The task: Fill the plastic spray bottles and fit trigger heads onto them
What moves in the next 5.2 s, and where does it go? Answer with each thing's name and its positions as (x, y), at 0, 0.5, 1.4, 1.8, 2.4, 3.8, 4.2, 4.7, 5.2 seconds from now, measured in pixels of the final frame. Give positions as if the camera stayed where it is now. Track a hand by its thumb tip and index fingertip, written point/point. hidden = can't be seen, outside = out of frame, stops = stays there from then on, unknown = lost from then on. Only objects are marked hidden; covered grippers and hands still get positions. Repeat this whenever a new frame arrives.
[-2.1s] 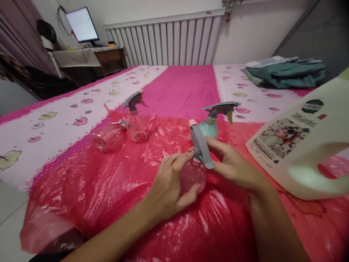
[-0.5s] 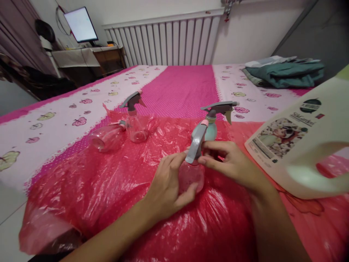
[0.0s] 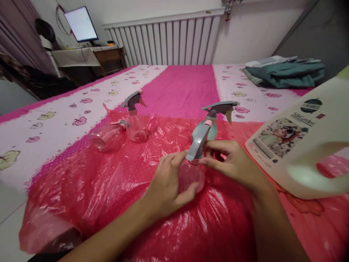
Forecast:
grey trigger head with pink nozzle: (198, 141) (199, 140) (203, 145) (205, 146) (202, 143) stops
right hand: (192, 158)/(203, 162) (215, 130)/(209, 134) (215, 141)/(210, 156) (232, 132)/(215, 157) (195, 162)/(197, 147) (190, 164)/(196, 148) (189, 165)/(195, 145) (193, 162)/(196, 145) (190, 165)/(197, 146)

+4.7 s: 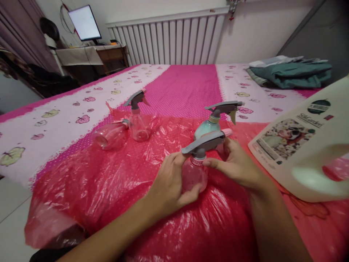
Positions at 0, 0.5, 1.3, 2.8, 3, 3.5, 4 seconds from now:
grey trigger head with pink nozzle: (205, 143) (204, 143) (205, 144) (209, 146) (210, 147) (212, 150) (212, 150)
right hand: (196, 161)/(199, 145) (193, 164)/(200, 145) (199, 160)/(197, 139) (219, 146)/(221, 136) (219, 151)/(219, 136) (224, 156)/(207, 143) (211, 154)/(205, 139)

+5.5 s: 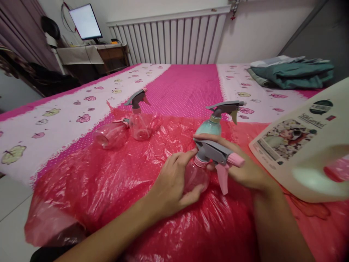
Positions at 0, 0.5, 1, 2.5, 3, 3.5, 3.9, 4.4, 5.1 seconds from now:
grey trigger head with pink nozzle: (215, 153) (215, 153) (214, 152) (214, 153) (213, 152) (205, 153) stops
right hand: (204, 163)/(196, 139) (215, 160)/(197, 139) (222, 159)/(197, 139) (195, 167)/(196, 140) (213, 160)/(195, 138) (194, 158)/(197, 143) (199, 160)/(196, 141) (199, 160)/(196, 140) (197, 162)/(195, 130)

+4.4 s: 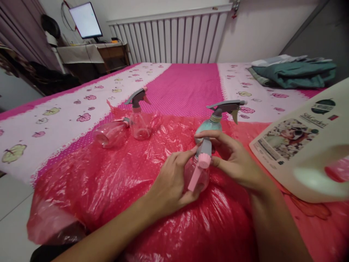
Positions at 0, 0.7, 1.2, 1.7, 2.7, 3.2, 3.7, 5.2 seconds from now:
grey trigger head with pink nozzle: (204, 152) (205, 151) (199, 147) (199, 147) (198, 145) (200, 143) (200, 148) (209, 148)
left hand: (205, 185)/(201, 150) (207, 186)/(197, 148) (205, 185)/(195, 147) (205, 185)/(194, 147) (195, 181)/(198, 146) (188, 168)/(196, 144) (179, 146)/(183, 144) (208, 187)/(192, 139)
right hand: (199, 159)/(196, 139) (197, 162)/(195, 129) (196, 159)/(192, 136) (195, 160)/(195, 138) (193, 169)/(191, 133) (193, 167)/(192, 130) (192, 174)/(191, 147) (193, 177)/(195, 134)

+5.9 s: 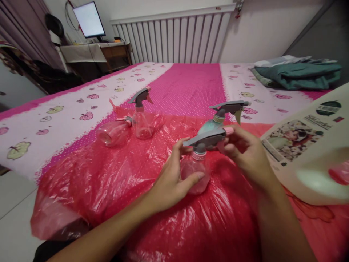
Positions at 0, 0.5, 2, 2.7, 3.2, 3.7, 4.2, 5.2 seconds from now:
clear pink plastic spray bottle: (195, 174) (195, 175) (199, 175) (202, 179) (201, 178) (201, 179) (199, 176) (193, 174)
grey trigger head with pink nozzle: (207, 138) (210, 148) (206, 146) (216, 158) (216, 155) (221, 154) (220, 155) (196, 151)
left hand: (204, 173)/(192, 141) (207, 178)/(193, 143) (212, 183)/(206, 154) (217, 196)/(215, 159) (215, 192)/(214, 160) (215, 189)/(214, 163) (211, 184)/(207, 158) (204, 178)/(201, 153)
right hand: (220, 144)/(218, 140) (220, 155)/(217, 133) (200, 153)/(196, 127) (250, 138)/(209, 138) (264, 132)/(206, 135) (279, 121)/(225, 125) (238, 139)/(238, 141) (244, 188)/(210, 160)

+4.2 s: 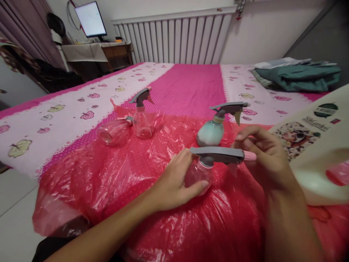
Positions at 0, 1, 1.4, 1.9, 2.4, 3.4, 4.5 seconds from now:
grey trigger head with pink nozzle: (220, 155) (196, 150) (212, 161) (210, 160) (206, 148) (215, 153) (217, 161)
left hand: (211, 183)/(207, 158) (204, 177)/(200, 152) (210, 183)/(206, 162) (210, 182)/(208, 164) (209, 183)/(209, 157) (214, 188)/(211, 163) (209, 184)/(208, 161)
right hand: (237, 139)/(237, 141) (242, 187)/(210, 159) (239, 168)/(223, 127) (200, 171)/(203, 141) (203, 147)/(200, 137) (255, 137)/(198, 129) (220, 167)/(214, 141)

